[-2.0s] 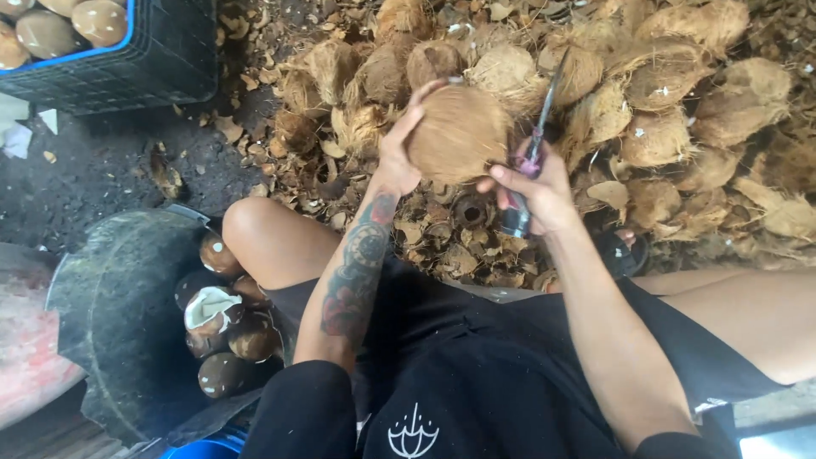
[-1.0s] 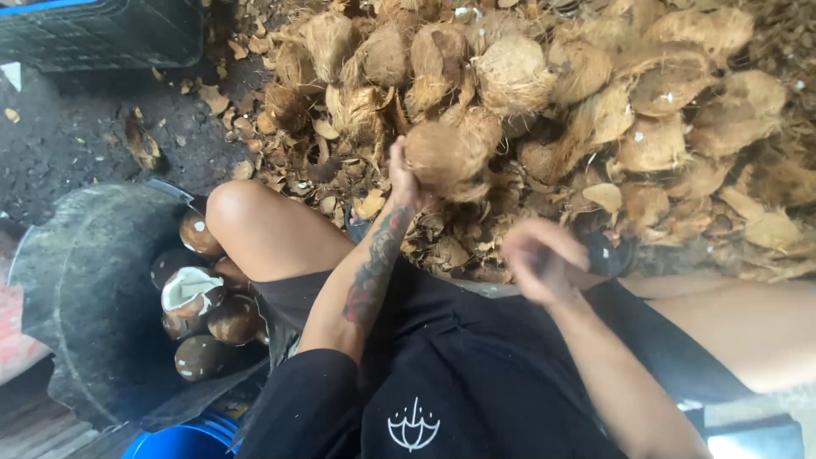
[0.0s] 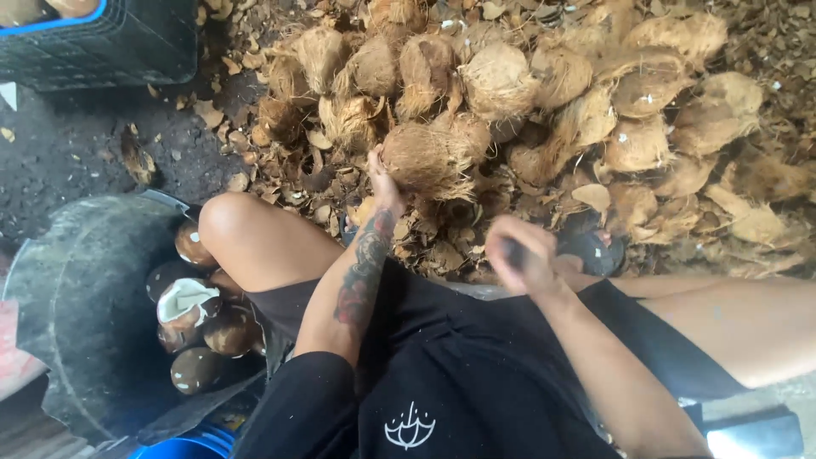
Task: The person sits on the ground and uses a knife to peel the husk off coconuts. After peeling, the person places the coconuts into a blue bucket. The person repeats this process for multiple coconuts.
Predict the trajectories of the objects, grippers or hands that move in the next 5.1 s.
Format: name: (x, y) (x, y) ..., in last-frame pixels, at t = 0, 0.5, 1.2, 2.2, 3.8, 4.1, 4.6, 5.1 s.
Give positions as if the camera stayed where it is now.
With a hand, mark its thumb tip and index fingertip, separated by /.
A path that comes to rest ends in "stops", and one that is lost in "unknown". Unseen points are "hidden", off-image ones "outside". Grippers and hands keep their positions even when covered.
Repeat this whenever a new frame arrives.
brown coconut: (422, 158) (415, 154) (435, 189) (456, 201) (459, 176) (468, 185) (492, 193) (474, 184)
curved machete knife: (514, 251) (500, 180) (506, 226) stops
left hand: (378, 148)/(394, 146) (374, 131)/(400, 131) (425, 148)/(438, 153) (432, 168)/(454, 156) (446, 137)/(453, 155) (462, 147)/(454, 161) (474, 164)/(495, 158) (463, 153)/(481, 155)
right hand: (487, 244)/(484, 252) (506, 228)/(508, 220) (480, 164)/(479, 155) (699, 80)/(707, 67) (467, 179)/(474, 156) (466, 173)/(472, 175) (594, 122)/(597, 129) (491, 165)/(494, 163)

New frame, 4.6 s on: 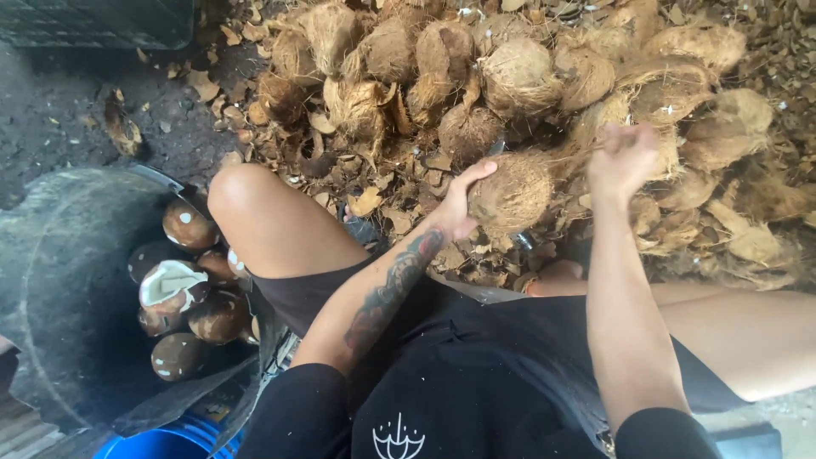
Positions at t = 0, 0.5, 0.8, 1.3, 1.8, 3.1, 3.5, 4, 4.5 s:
brown coconut: (510, 193) (489, 180) (496, 190) (486, 196) (479, 170) (452, 177) (448, 167) (429, 153) (440, 170)
curved machete knife: (520, 235) (520, 235) (520, 235) (520, 235) (520, 235) (520, 235) (520, 235) (572, 175) (496, 228)
left hand: (496, 161)/(514, 156) (482, 148)/(497, 151) (487, 187)/(473, 150) (487, 167)/(491, 158) (484, 139)/(473, 157) (434, 180)/(438, 146) (423, 135)/(444, 136) (396, 125)/(422, 127) (420, 147)/(433, 152)
right hand: (617, 125)/(619, 133) (508, 162)/(512, 161) (605, 159)/(615, 159) (541, 167)/(550, 177) (473, 185)/(489, 179) (561, 199)/(564, 211) (496, 244)/(505, 218) (530, 229)/(535, 237) (488, 276)/(491, 285)

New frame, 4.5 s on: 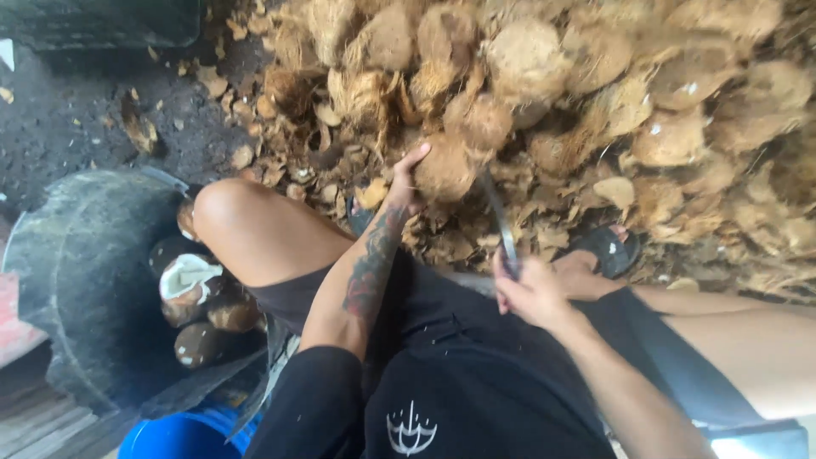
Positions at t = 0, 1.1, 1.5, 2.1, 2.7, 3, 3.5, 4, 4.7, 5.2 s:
curved machete knife: (501, 227) (548, 218) (514, 242) (526, 213) (589, 219) (509, 256) (509, 261) (495, 255) (503, 226) (516, 264)
left hand: (424, 145)/(439, 148) (435, 152)/(444, 150) (441, 154)/(431, 136) (425, 149)/(437, 144) (420, 125)/(447, 130) (412, 130)/(441, 130) (416, 132)/(441, 134) (407, 132)/(436, 130) (411, 136)/(441, 136) (417, 144)/(442, 147)
right hand: (493, 276)/(495, 285) (510, 277)/(517, 293) (505, 284)/(504, 290) (502, 273)/(514, 304) (514, 272)/(517, 286) (492, 272)/(498, 296) (496, 272)/(497, 289) (490, 268)/(492, 285) (492, 272)/(498, 282) (493, 266)/(494, 272)

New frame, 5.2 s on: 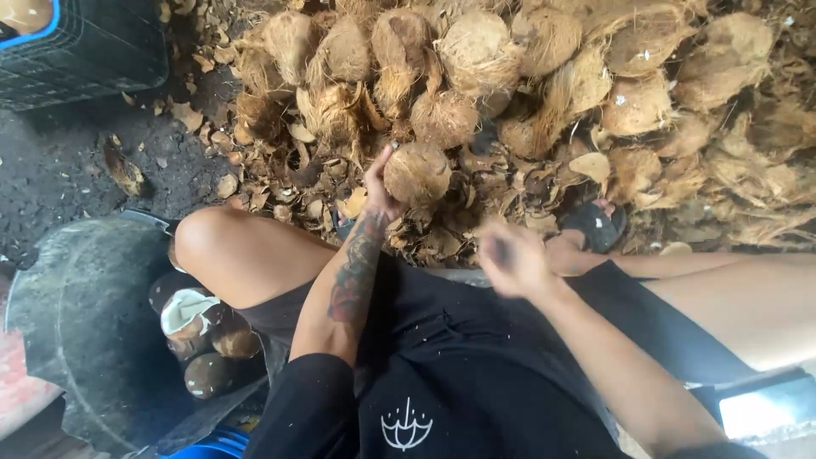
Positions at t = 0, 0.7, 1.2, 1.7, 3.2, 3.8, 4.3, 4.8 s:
brown coconut: (417, 175) (416, 161) (413, 162) (414, 160) (426, 173) (423, 152) (417, 168) (421, 173)
curved machete knife: (500, 249) (488, 240) (472, 230) (456, 199) (556, 156) (471, 208) (491, 217) (496, 225)
left hand: (387, 146)/(414, 145) (375, 147)/(403, 139) (380, 135)/(406, 133) (395, 137)/(417, 140) (403, 142)/(419, 141) (393, 136)/(413, 131) (392, 134)/(416, 141) (400, 139)/(417, 143)
right hand: (477, 254)/(479, 260) (473, 248)/(476, 258) (466, 250)/(471, 255) (472, 246)/(480, 263) (497, 222)/(497, 255) (472, 259)/(478, 265) (488, 246)/(495, 272) (484, 247)/(501, 279)

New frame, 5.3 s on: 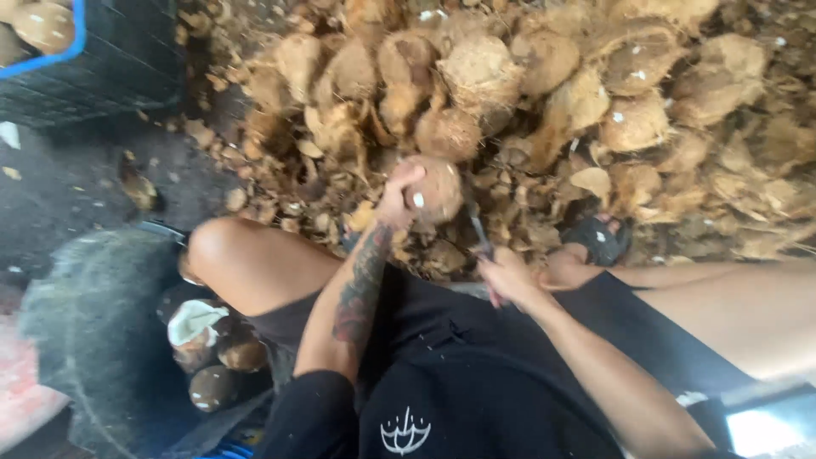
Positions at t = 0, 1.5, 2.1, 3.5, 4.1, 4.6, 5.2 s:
brown coconut: (431, 190) (429, 172) (421, 175) (422, 186) (425, 186) (420, 182) (423, 199)
curved machete knife: (481, 235) (555, 186) (553, 175) (468, 238) (483, 235) (463, 219) (496, 245)
left hand: (423, 167)/(428, 157) (402, 146)/(426, 146) (398, 149)/(410, 149) (402, 157)/(418, 160) (411, 158)/(418, 156) (411, 160)/(423, 165) (414, 162)/(429, 170)
right hand: (478, 264)/(481, 270) (483, 290)/(493, 285) (500, 237)/(502, 243) (473, 268)/(482, 270) (484, 268)/(491, 276) (486, 268)/(491, 293) (503, 278)/(507, 277)

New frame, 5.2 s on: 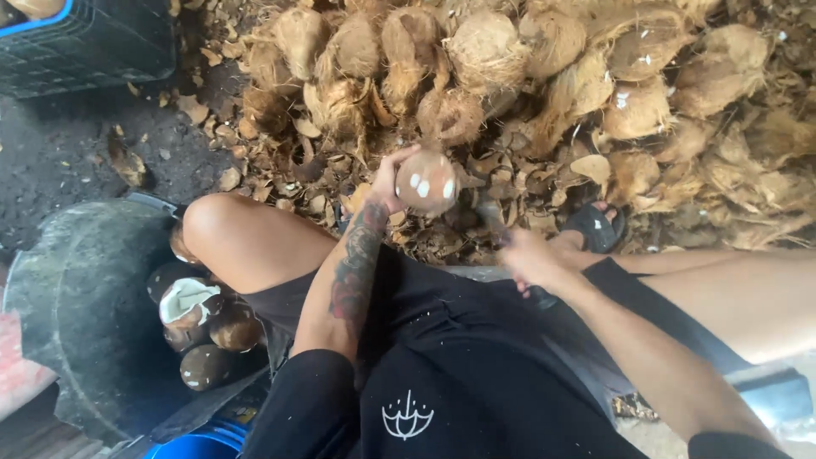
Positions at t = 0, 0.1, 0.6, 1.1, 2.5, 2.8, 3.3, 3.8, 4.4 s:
brown coconut: (426, 182) (424, 190) (430, 194) (432, 187) (420, 164) (413, 169) (418, 158) (422, 158) (425, 175)
curved machete knife: (498, 229) (515, 223) (478, 229) (496, 220) (641, 328) (494, 228) (492, 234) (496, 237) (478, 223)
left hand: (419, 144)/(433, 153) (423, 144)/(433, 151) (437, 155)/(442, 164) (417, 149)/(433, 153) (399, 138)/(424, 142) (386, 133)/(411, 131) (393, 129)/(421, 136) (395, 126)/(425, 133) (408, 141)/(423, 143)
right hand: (505, 262)/(508, 262) (515, 255)/(523, 272) (499, 272)/(509, 281) (499, 264)/(508, 266) (485, 252)/(489, 261) (490, 259)/(494, 271) (488, 258)/(485, 258) (487, 261)/(496, 278) (478, 260)/(488, 275)

